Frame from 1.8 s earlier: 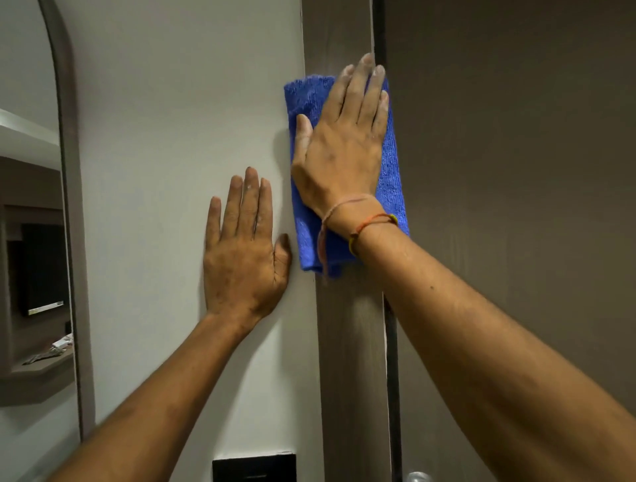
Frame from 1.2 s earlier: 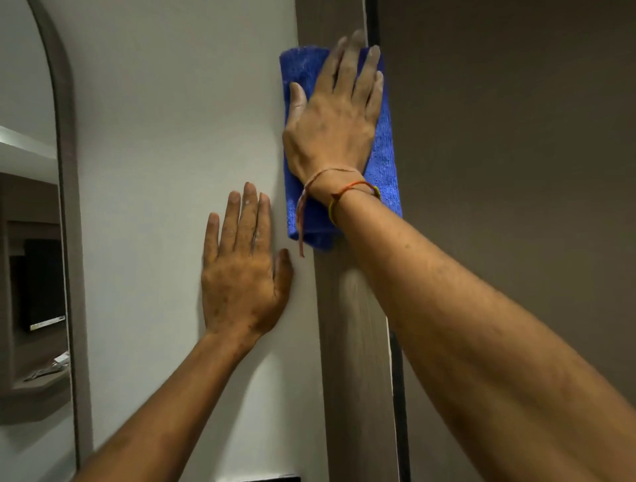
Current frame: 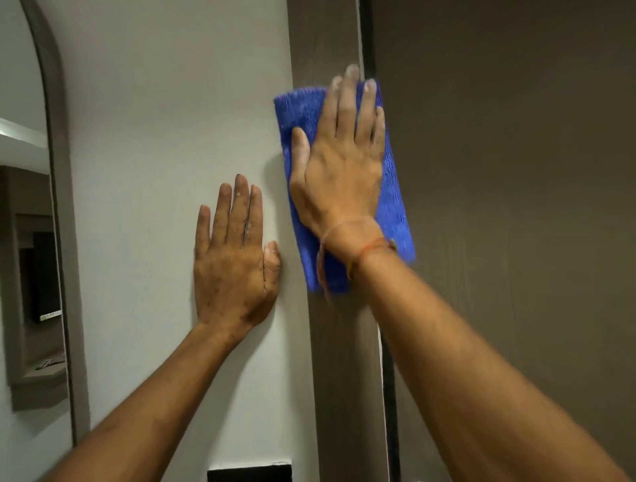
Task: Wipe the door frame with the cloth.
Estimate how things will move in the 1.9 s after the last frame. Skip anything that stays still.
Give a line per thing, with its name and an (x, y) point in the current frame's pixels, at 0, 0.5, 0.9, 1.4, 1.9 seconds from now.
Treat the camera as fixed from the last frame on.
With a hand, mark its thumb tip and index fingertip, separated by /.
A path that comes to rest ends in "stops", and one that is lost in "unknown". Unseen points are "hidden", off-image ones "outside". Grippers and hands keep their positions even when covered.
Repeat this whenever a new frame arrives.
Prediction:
blue microfiber cloth: (343, 186) (345, 175) (348, 204) (354, 235) (355, 293)
left hand: (269, 242)/(251, 187) (274, 221)/(257, 165) (275, 222)/(257, 167) (273, 225)/(257, 170) (285, 255)/(278, 216)
right hand: (302, 132)/(347, 84) (297, 122)/(338, 71) (295, 160)/(335, 104) (306, 184)/(342, 130) (321, 243)/(352, 195)

